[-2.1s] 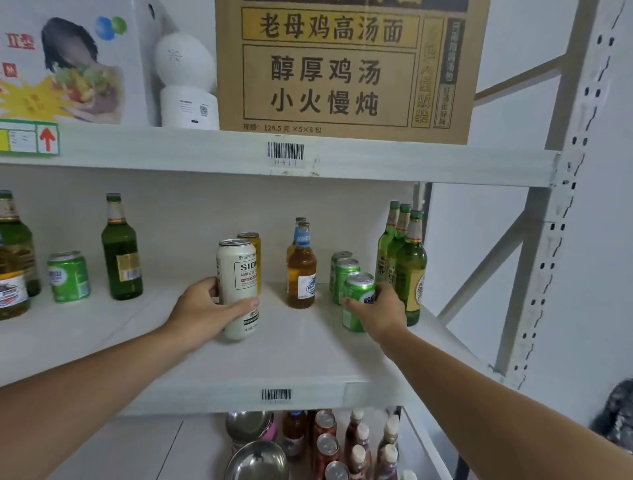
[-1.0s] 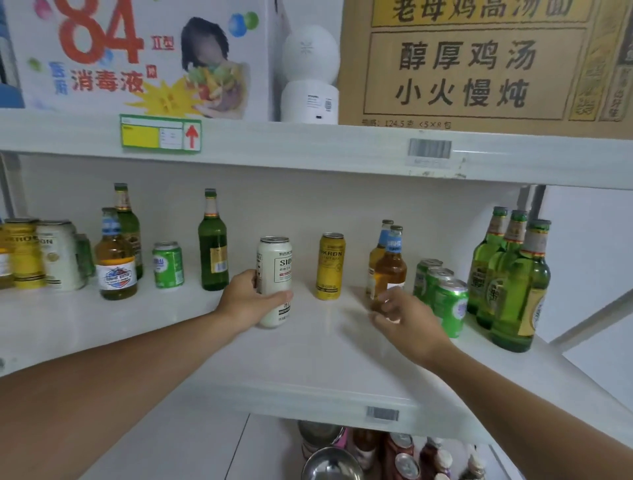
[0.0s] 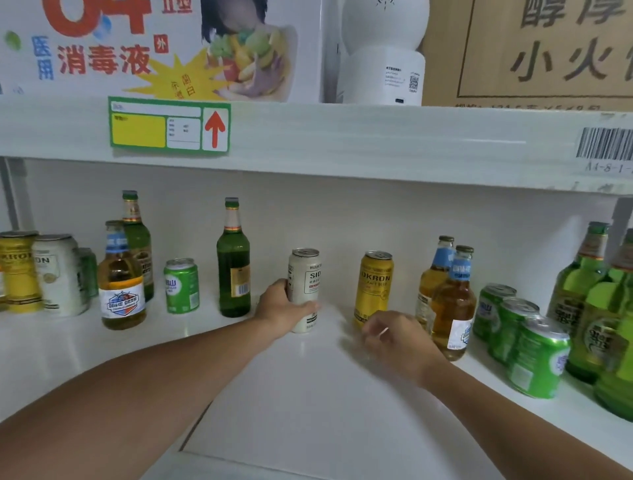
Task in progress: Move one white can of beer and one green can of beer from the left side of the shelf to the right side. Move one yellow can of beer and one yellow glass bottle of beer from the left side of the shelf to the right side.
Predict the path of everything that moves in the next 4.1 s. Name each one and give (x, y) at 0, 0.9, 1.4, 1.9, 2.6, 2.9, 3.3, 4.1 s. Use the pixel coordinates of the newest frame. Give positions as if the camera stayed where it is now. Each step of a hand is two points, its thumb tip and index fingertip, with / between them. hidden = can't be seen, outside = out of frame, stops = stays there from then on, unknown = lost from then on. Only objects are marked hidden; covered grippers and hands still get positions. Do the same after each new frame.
tall yellow beer can: hidden outside outside outside outside outside outside (68, 325)
yellow glass beer bottle with blue neck label: (121, 283) (121, 283) (121, 283) (121, 283) (131, 279) (126, 283) (109, 282) (187, 323)
left hand: (320, 305)/(302, 289) (289, 316)/(277, 291) (105, 377)/(103, 349) outside outside outside outside (89, 333)/(76, 323)
right hand: (369, 336)/(367, 338) (343, 332)/(344, 328) (217, 362)/(222, 351) (14, 400)/(53, 367) (98, 296)/(136, 282) (102, 294)/(131, 284) (85, 294)/(118, 284) (157, 341)/(205, 310)

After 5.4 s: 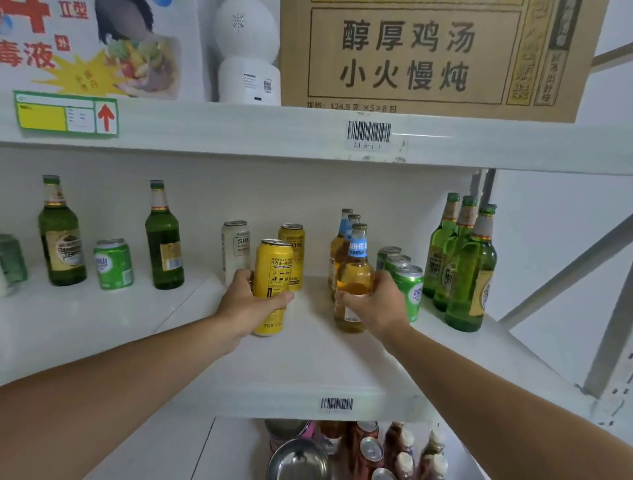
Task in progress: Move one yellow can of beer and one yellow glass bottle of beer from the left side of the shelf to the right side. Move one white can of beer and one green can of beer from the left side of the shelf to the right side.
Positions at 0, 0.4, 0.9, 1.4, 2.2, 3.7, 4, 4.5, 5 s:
tall yellow beer can: (272, 287) (283, 278) (288, 267) stops
short green beer can: (114, 264) (114, 264) (114, 264) (114, 264) (114, 264) (107, 264) (103, 264) (96, 267) (129, 287)
left hand: (292, 294)/(265, 279) (299, 290)/(281, 276) (303, 281)/(288, 270) (284, 300)/(257, 270) (51, 358)/(57, 333) (1, 263)/outside outside outside (23, 291)/outside
right hand: (337, 296)/(362, 281) (338, 294)/(360, 279) (337, 294)/(357, 277) (351, 291)/(372, 295) (169, 347)/(196, 318) (90, 269)/(127, 250) (94, 269)/(120, 257) (83, 272)/(115, 258) (125, 291)/(155, 271)

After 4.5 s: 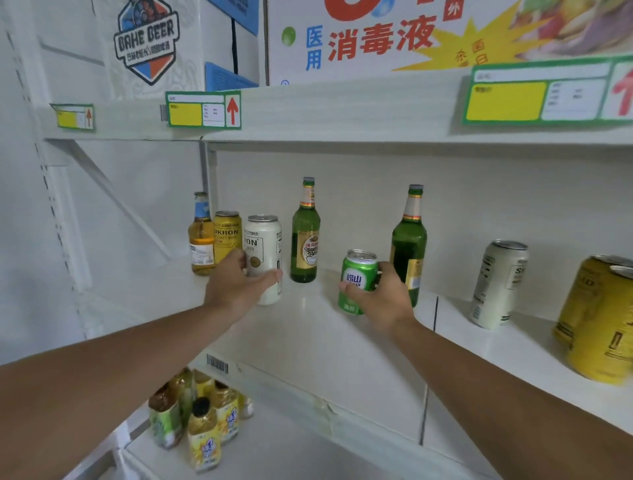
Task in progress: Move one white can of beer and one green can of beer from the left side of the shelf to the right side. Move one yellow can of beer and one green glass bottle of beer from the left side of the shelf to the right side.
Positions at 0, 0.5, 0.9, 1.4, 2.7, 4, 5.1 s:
tall white beer can: (263, 258) (307, 290) (411, 335) (511, 328) (524, 304) (517, 308) (517, 308)
short green beer can: (358, 281) (436, 327) (587, 403) outside outside outside outside
left hand: (281, 271)/(258, 256) (326, 308)/(301, 287) (436, 361)/(403, 333) (539, 354)/(496, 324) (565, 362)/(510, 328) outside/(513, 457) (199, 322)/(193, 306)
right hand: (342, 283)/(366, 271) (418, 328)/(447, 307) (554, 403)/(597, 369) outside outside outside (305, 308)/(327, 282)

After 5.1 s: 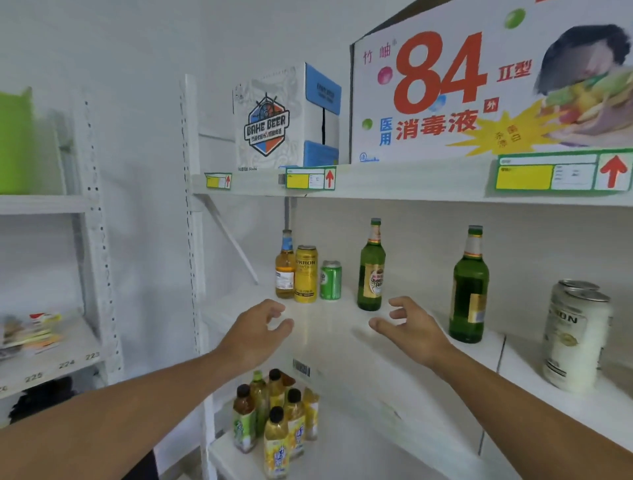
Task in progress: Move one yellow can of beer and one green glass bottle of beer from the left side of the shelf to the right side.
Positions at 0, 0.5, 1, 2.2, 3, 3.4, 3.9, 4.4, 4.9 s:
tall yellow beer can: (306, 273) (306, 273) (304, 264) (340, 306) outside outside outside outside outside
green glass beer bottle: (372, 270) (372, 270) (370, 267) (431, 296) outside hidden hidden hidden hidden
left hand: (291, 320)/(286, 309) (311, 279)/(297, 268) (315, 270)/(299, 264) (353, 313)/(335, 288) outside outside outside outside outside
right hand: (370, 316)/(388, 299) (360, 291)/(386, 273) (353, 280)/(371, 274) (403, 320)/(431, 302) outside unknown

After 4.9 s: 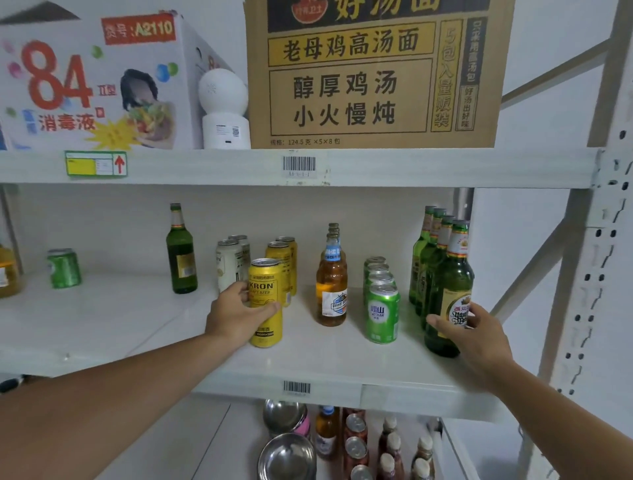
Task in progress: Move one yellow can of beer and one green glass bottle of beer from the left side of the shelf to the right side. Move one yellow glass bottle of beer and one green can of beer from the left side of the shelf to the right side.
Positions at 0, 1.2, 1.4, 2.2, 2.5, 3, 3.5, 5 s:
tall yellow beer can: (265, 302) (268, 282) stops
yellow glass beer bottle with blue neck label: (6, 269) (6, 269) (6, 269) (6, 269) (6, 269) (6, 269) (6, 269) (9, 291)
short green beer can: (64, 268) (64, 268) (64, 268) (64, 268) (64, 268) (64, 268) (64, 268) (100, 284)
left hand: (281, 304)/(262, 288) (266, 305)/(250, 276) (225, 308)/(225, 292) outside outside outside outside outside
right hand: (429, 317)/(449, 306) (295, 339)/(299, 336) (269, 337)/(275, 324) (48, 364)/(53, 348) outside (8, 306)/(22, 296) (22, 277)/(71, 258) (72, 289)/(104, 275)

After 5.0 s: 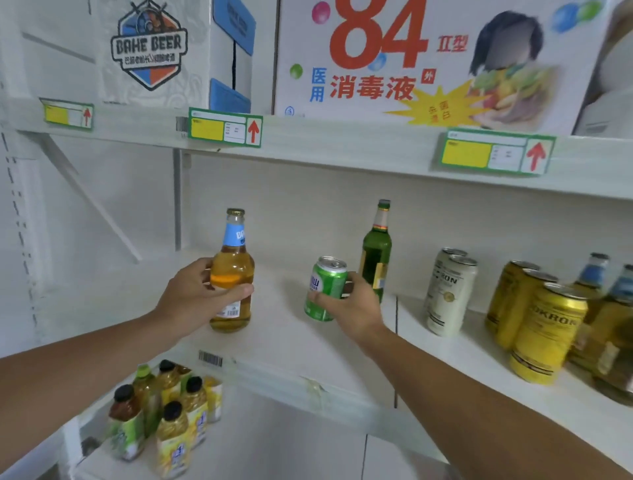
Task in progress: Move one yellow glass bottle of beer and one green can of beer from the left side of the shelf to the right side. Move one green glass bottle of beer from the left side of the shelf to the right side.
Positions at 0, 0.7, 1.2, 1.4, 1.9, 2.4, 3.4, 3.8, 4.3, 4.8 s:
yellow glass beer bottle with blue neck label: (231, 278) (469, 331) (606, 388) outside outside outside outside stops
short green beer can: (325, 289) (605, 373) outside outside outside outside outside stops
left hand: (252, 289)/(234, 268) (523, 359)/(487, 322) outside/(624, 379) outside outside outside outside outside outside/(493, 434) (316, 438)/(311, 392)
right hand: (311, 294)/(333, 280) (608, 392)/(620, 360) outside outside outside outside outside outside outside (419, 401)/(422, 357)

